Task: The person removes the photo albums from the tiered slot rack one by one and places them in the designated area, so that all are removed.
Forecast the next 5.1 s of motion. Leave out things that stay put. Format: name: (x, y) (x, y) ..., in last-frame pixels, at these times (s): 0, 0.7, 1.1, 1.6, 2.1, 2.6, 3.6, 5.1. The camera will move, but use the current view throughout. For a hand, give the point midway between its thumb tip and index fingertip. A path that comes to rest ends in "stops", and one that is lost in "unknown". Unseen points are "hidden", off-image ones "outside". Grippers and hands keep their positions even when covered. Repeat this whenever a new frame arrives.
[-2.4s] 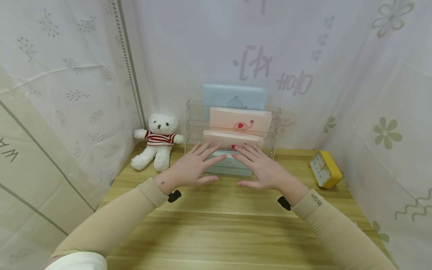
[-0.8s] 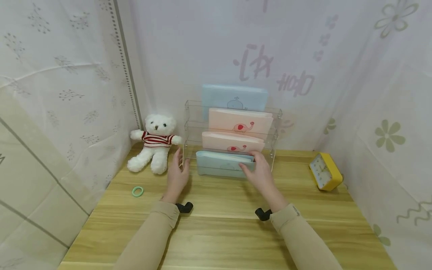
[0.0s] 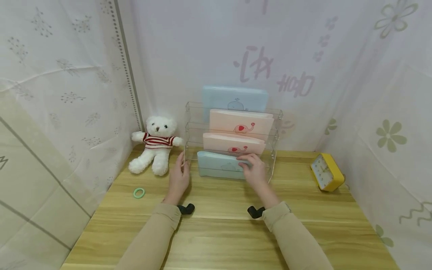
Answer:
blue whale photo album: (225, 166) (227, 162) (228, 186) (230, 190) (229, 203) (229, 216) (230, 222) (229, 223)
right hand: (233, 162) (242, 160) (240, 176) (241, 180) (238, 189) (235, 202) (235, 207) (243, 140)

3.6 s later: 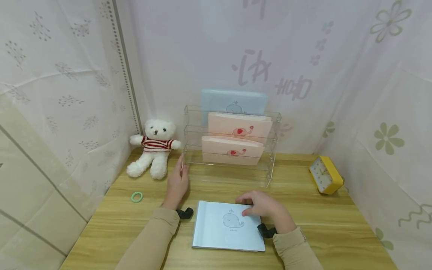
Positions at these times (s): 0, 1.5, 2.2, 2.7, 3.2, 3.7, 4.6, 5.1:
pink elephant photo album: (232, 151) (232, 151) (232, 151) (232, 138) (231, 157) (229, 179) (228, 184) (227, 189)
right hand: (234, 210) (242, 143) (236, 145) (244, 136) (244, 152) (236, 171) (237, 178) (236, 179)

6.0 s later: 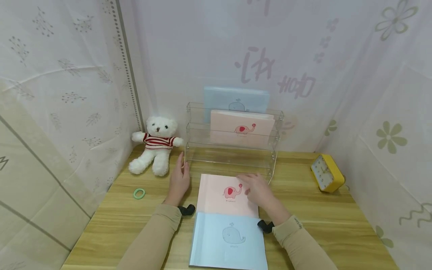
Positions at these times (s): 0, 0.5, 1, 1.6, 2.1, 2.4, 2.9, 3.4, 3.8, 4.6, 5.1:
pink elephant photo album: (242, 127) (242, 127) (242, 127) (242, 127) (242, 127) (241, 128) (239, 129) (247, 115) (275, 134) (318, 145) (296, 152)
right hand: (238, 185) (237, 188) (237, 191) (261, 134) (262, 117) (256, 116) (249, 120) (266, 113) (300, 139) (337, 163) (312, 162)

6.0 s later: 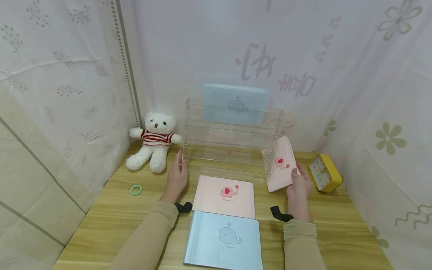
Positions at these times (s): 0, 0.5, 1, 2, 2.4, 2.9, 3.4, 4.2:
blue whale photo album: (236, 103) (236, 103) (236, 103) (236, 103) (236, 103) (234, 103) (234, 104) (249, 110)
right hand: (292, 165) (294, 167) (297, 174) (275, 161) (256, 116) (241, 86) (241, 91) (268, 101)

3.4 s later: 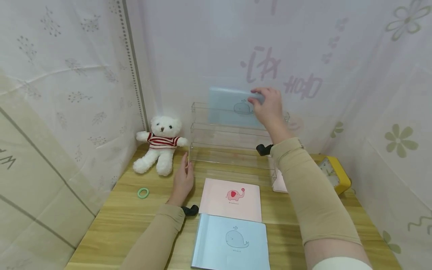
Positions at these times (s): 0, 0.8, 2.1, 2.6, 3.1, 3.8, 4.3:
blue whale photo album: (240, 107) (258, 114) (300, 202) (297, 206) (297, 211) stops
right hand: (246, 94) (274, 103) (307, 188) (300, 190) (298, 194) (297, 199) (297, 201)

